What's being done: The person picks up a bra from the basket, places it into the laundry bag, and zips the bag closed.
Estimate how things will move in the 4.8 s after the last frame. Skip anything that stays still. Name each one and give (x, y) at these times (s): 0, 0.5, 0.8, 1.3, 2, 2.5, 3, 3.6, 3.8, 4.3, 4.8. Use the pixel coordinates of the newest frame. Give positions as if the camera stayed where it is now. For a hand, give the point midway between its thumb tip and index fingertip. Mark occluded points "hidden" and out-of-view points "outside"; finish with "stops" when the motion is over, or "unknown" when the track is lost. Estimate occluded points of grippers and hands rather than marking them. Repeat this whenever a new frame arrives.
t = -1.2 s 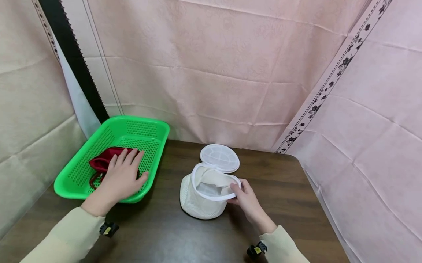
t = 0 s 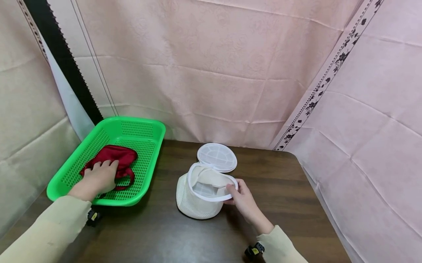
red bra: (116, 157) (117, 158) (117, 159) (124, 159) (137, 141) (148, 141) (161, 132) (188, 108) (200, 103) (230, 94) (232, 92)
left hand: (116, 172) (114, 172) (113, 173) (117, 167) (131, 147) (145, 139) (157, 132) (183, 110) (194, 105) (223, 97) (225, 95)

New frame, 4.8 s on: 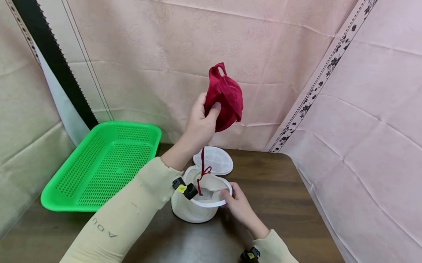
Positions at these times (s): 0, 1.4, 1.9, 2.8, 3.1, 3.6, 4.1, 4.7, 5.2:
red bra: (225, 100) (202, 162) (200, 175) (207, 185) (208, 186) (208, 186) (197, 183) (201, 183) (202, 184)
left hand: (219, 101) (198, 156) (197, 167) (202, 181) (203, 186) (197, 194) (187, 189) (197, 186) (193, 188)
right hand: (221, 189) (220, 187) (219, 186) (220, 185) (221, 185) (224, 184) (225, 182) stops

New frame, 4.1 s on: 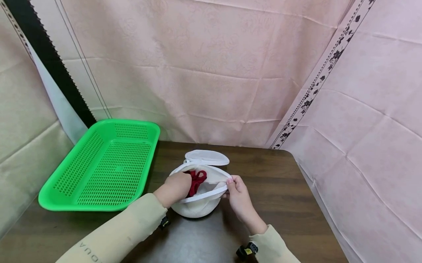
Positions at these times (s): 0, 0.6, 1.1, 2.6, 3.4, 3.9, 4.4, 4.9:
left hand: (186, 188) (195, 185) (192, 187) (191, 176) (179, 173) (179, 174) (176, 174) (172, 170)

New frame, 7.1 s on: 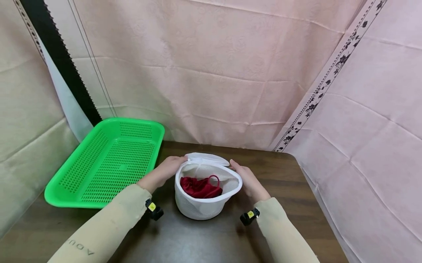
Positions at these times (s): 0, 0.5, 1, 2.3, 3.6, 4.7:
right hand: (226, 165) (224, 167) (223, 165) (225, 163) (232, 158) (232, 163)

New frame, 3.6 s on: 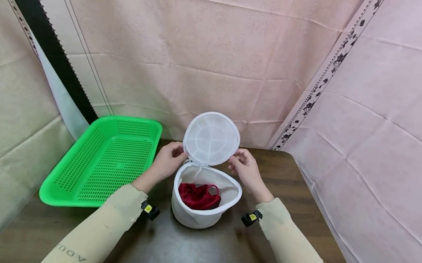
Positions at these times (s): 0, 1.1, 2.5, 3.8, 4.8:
white mesh laundry bag: (202, 194) (203, 192) (205, 191) (204, 198) (203, 206)
left hand: (187, 151) (184, 154) (187, 164) (196, 171) (200, 176)
right hand: (230, 156) (230, 162) (227, 170) (217, 173) (213, 177)

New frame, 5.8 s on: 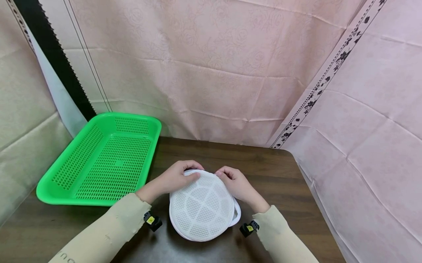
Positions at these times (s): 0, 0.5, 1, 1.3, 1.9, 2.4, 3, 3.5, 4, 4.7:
white mesh laundry bag: (202, 205) (202, 204) (201, 203) (201, 209) (199, 211) (199, 208) (200, 203) (199, 213) stops
left hand: (201, 174) (200, 173) (197, 171) (201, 175) (202, 178) (200, 174) (197, 169) (204, 180) stops

